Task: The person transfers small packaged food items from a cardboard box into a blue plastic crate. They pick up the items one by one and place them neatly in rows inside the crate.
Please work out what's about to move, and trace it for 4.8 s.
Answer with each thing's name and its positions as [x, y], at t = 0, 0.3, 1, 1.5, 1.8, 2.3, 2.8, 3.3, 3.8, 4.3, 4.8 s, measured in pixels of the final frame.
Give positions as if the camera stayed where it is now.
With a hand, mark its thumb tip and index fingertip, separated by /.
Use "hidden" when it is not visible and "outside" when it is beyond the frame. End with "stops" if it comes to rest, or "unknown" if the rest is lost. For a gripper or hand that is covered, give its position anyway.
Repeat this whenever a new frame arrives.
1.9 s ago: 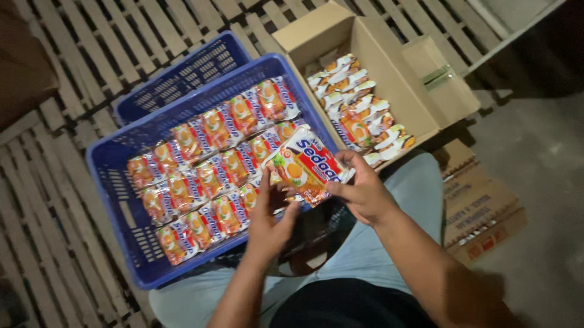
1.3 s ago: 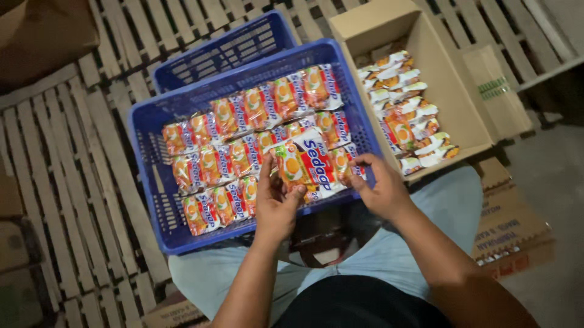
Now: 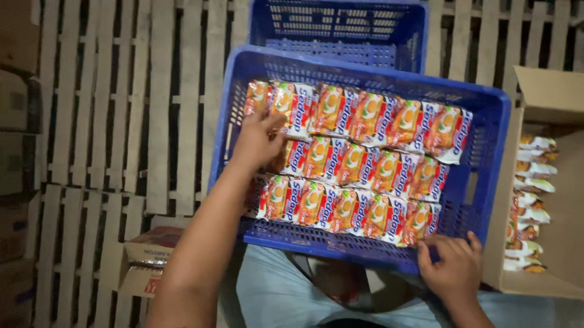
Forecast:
Mie Sedaap noodle packet: [512, 228] [512, 228] [512, 228] [512, 228] [512, 228] [512, 228] [492, 226] outside [502, 268] [414, 236] [307, 170]
left hand: [281, 135]/[285, 119] [290, 130]/[292, 115] [311, 137]/[301, 109] [356, 242]/[355, 229] [360, 241]/[351, 227] [353, 236]/[351, 221] [351, 234]/[345, 223] [351, 237]/[350, 226] [414, 260]/[422, 234] [395, 255]/[390, 216] [299, 193]/[280, 164]
right hand: [422, 244]/[424, 244] [425, 245]/[424, 242] [424, 243]/[426, 243] [417, 246]/[420, 248] [469, 274]/[463, 278] [559, 240]/[554, 228] [501, 233]/[486, 202] outside [494, 291]/[518, 274] [439, 268]/[437, 245] [402, 254]/[405, 233]

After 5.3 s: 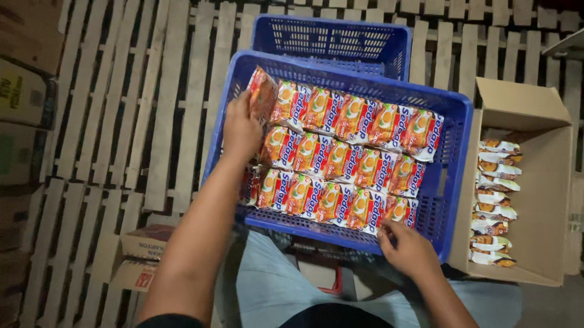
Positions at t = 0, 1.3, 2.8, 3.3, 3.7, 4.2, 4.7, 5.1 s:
Mie Sedaap noodle packet: [500, 146] [500, 146] [500, 146] [500, 146] [489, 140] [544, 151] [499, 238] [432, 233]
left hand: [250, 113]/[247, 90] [268, 121]/[268, 92] [343, 219]/[341, 210] unknown
right hand: [380, 234]/[382, 223] [385, 235]/[387, 229] [519, 201]/[506, 197] [497, 140]/[497, 137] [486, 135]/[488, 135] [552, 176]/[539, 158] [526, 265]/[528, 270] [444, 263]/[455, 266]

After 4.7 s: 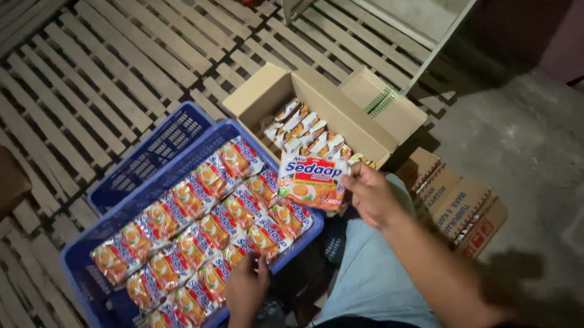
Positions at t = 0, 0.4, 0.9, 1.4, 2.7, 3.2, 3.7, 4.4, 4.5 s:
Mie Sedaap noodle packet: [313, 181] [283, 222] [242, 242] [252, 203] [262, 183] stops
left hand: [263, 258]/[261, 257] [281, 264]/[265, 234] [234, 255]/[221, 242] [247, 209]/[235, 204] [268, 215]/[261, 192] [274, 254]/[267, 250] [269, 256]/[264, 266] [267, 265]/[264, 264] [268, 268]/[263, 270]
right hand: [343, 177]/[348, 178] [308, 231]/[318, 223] [293, 247]/[299, 243] [287, 238]/[295, 236] [286, 237]/[296, 236] [288, 240]/[293, 236] [299, 147]/[300, 147] [290, 113]/[286, 116] [292, 117]/[286, 119]

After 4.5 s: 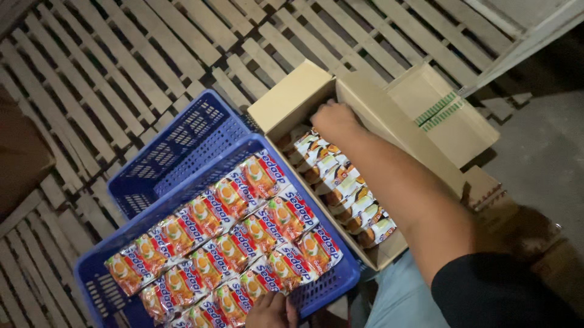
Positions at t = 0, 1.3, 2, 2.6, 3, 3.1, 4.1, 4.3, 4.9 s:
Mie Sedaap noodle packet: [320, 126] [307, 272] [262, 293] [261, 234] stops
left hand: [290, 302]/[284, 303] [273, 307]/[277, 297] [248, 314]/[227, 289] [260, 249]/[236, 231] [270, 259]/[260, 238] [273, 256]/[263, 235] [310, 288]/[305, 281] [307, 292]/[300, 288] [302, 278]/[300, 277]
right hand: [329, 127]/[322, 126] [326, 301]/[331, 264] [312, 290]/[313, 269] [320, 267]/[316, 259] [319, 264]/[317, 259] [318, 265]/[316, 260] [318, 275]/[321, 274] [343, 270]/[339, 248] [347, 144]/[333, 138]

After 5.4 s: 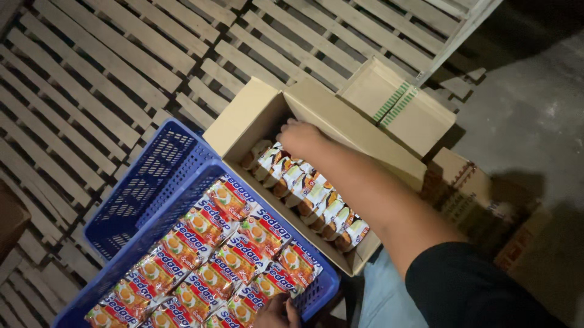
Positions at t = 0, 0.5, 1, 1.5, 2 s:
Mie Sedaap noodle packet: [287, 146] [290, 151] [329, 220] [282, 323] outside
left hand: [291, 301]/[288, 292] [293, 297]/[291, 293] [291, 302]/[288, 304] outside/[262, 313] outside
right hand: [296, 157]/[285, 142] [306, 145]/[297, 141] [351, 228]/[358, 198] outside/[291, 286] [289, 299]/[281, 283]

